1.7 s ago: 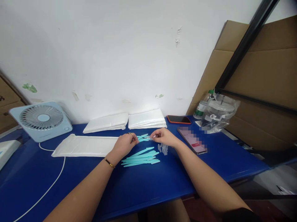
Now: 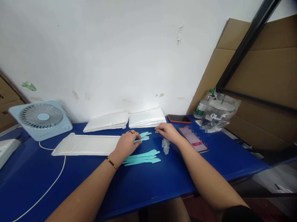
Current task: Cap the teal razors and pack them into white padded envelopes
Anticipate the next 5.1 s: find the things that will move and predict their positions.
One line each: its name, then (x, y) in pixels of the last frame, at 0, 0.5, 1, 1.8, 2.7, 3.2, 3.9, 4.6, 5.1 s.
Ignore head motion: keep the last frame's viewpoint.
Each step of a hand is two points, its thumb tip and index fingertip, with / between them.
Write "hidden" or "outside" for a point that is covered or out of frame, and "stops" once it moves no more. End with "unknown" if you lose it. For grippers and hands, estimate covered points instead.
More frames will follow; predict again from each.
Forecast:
left hand: (141, 142)/(140, 140) (142, 147)/(140, 150) (142, 149)/(139, 147) (138, 143)/(137, 145) (139, 141)/(139, 145) (141, 148)/(141, 149) (140, 146)/(140, 147) (143, 152)/(142, 154) (138, 148)/(138, 152)
right hand: (157, 131)/(154, 131) (159, 132)/(159, 133) (156, 140)/(156, 139) (156, 140)/(154, 140) (150, 140)/(146, 142) (163, 151)/(161, 149) (153, 144)/(152, 143) (163, 142)/(163, 141) (157, 146)/(157, 146)

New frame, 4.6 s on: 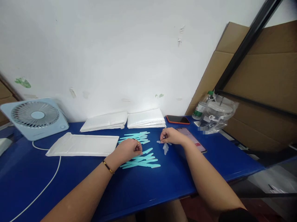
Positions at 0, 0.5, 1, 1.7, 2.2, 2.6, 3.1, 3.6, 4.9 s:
left hand: (141, 153)/(140, 155) (137, 149)/(137, 153) (136, 147)/(135, 151) (141, 158)/(140, 155) (138, 142)/(138, 144) (137, 138)/(138, 140) (136, 140)/(136, 141) (138, 150)/(138, 154) (146, 155)/(144, 154)
right hand: (162, 143)/(162, 141) (156, 147)/(156, 147) (154, 148)/(154, 147) (169, 143)/(168, 140) (160, 134)/(159, 131) (154, 130)/(155, 132) (158, 141)/(157, 139) (158, 147)/(158, 146) (164, 150)/(161, 148)

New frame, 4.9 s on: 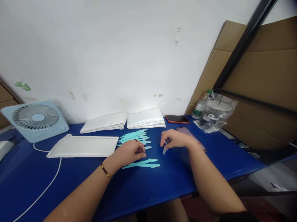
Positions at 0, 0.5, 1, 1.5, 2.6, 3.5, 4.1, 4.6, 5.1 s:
bunch of teal razors: (136, 139) (136, 139) (136, 139) (136, 139) (136, 139) (138, 143) (142, 146) (142, 152) (144, 145)
teal razor: (142, 165) (142, 165) (142, 165) (150, 167) (142, 139) hidden hidden hidden hidden
clear plastic razor caps: (165, 148) (156, 149) (150, 148) (165, 146) (151, 137) hidden hidden hidden hidden
left hand: (146, 155)/(144, 154) (141, 154)/(139, 154) (142, 153)/(143, 153) (145, 166)/(143, 167) (137, 138)/(133, 147) (142, 148)/(138, 137) (138, 149)/(140, 142) (136, 150)/(139, 146) (150, 137)/(149, 134)
right hand: (164, 150)/(161, 148) (158, 152)/(158, 150) (152, 153)/(150, 151) (167, 149)/(165, 146) (155, 137)/(154, 138) (149, 147)/(147, 147) (147, 150)/(140, 136) (150, 151)/(146, 145) (143, 130)/(141, 128)

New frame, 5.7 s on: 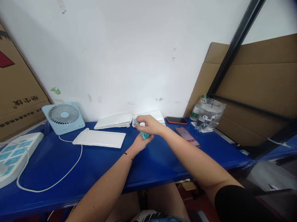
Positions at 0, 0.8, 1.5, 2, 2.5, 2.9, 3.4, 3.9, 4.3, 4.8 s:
white padded envelope: (100, 138) (100, 138) (100, 138) (99, 138) (116, 141) (137, 144) (138, 151) (143, 159) (142, 157) (139, 144)
bunch of teal razors: (144, 133) (145, 139) (153, 138) (166, 127) (156, 133) (154, 136) (168, 128) (161, 118) (152, 120) (143, 116)
right hand: (137, 127)/(135, 127) (142, 125)/(137, 126) (154, 145)/(144, 129) (159, 122)/(161, 125) (148, 131)/(148, 133) (145, 139)/(151, 140) (160, 123)/(159, 127) (159, 109)/(158, 113) (146, 124)/(141, 123) (147, 105)/(141, 110)

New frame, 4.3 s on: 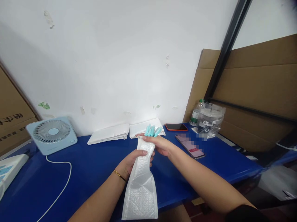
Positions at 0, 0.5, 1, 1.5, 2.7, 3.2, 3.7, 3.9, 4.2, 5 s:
white padded envelope: (142, 179) (136, 164) (143, 158) (134, 168) (137, 171) (134, 166) (134, 168) (132, 163) (133, 162) (149, 124)
bunch of teal razors: (151, 132) (140, 130) (143, 124) hidden hidden hidden hidden hidden hidden hidden
left hand: (148, 153)/(154, 154) (136, 150)/(148, 141) (136, 149)/(148, 145) (137, 153)/(148, 153) (138, 196)/(145, 169) (135, 186)/(134, 188) (134, 184)/(136, 174) (136, 185)/(140, 178) (137, 188)/(140, 186) (108, 143)/(110, 142)
right hand: (143, 138)/(138, 137) (143, 118)/(137, 124) (147, 124)/(144, 113) (158, 129)/(148, 119) (162, 184)/(152, 182) (150, 179)/(148, 176) (140, 199)/(138, 188) (145, 188)/(141, 185) (144, 189)/(139, 180) (160, 119)/(162, 120)

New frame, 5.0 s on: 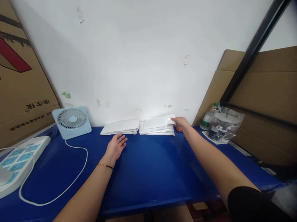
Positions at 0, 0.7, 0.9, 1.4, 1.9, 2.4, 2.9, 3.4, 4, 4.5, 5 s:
white padded envelope: (121, 126) (120, 127) (134, 142) (142, 143) (144, 132) (130, 132) (97, 116) (109, 143) (112, 142) stops
bunch of teal razors: hidden hidden hidden hidden (164, 148) (153, 149) (143, 156) (152, 157) stops
teal razor: hidden hidden hidden hidden hidden hidden hidden (148, 149) (156, 145) (153, 141) (153, 141)
left hand: (120, 134)/(122, 134) (121, 133)/(124, 133) (122, 133)/(123, 131) (135, 122)/(130, 117) (138, 110)/(132, 106) (122, 108)/(118, 103) (104, 99)/(100, 86) (143, 144)/(143, 138) (148, 145)/(146, 146) (142, 152)/(141, 152) (150, 144)/(148, 146)
right hand: (171, 118)/(173, 118) (139, 131)/(136, 130) (155, 147)/(149, 145) (166, 165)/(159, 137) (166, 166)/(159, 137) (149, 158)/(146, 145) (153, 159)/(148, 148) (166, 142)/(163, 141) (163, 145)/(163, 146) stops

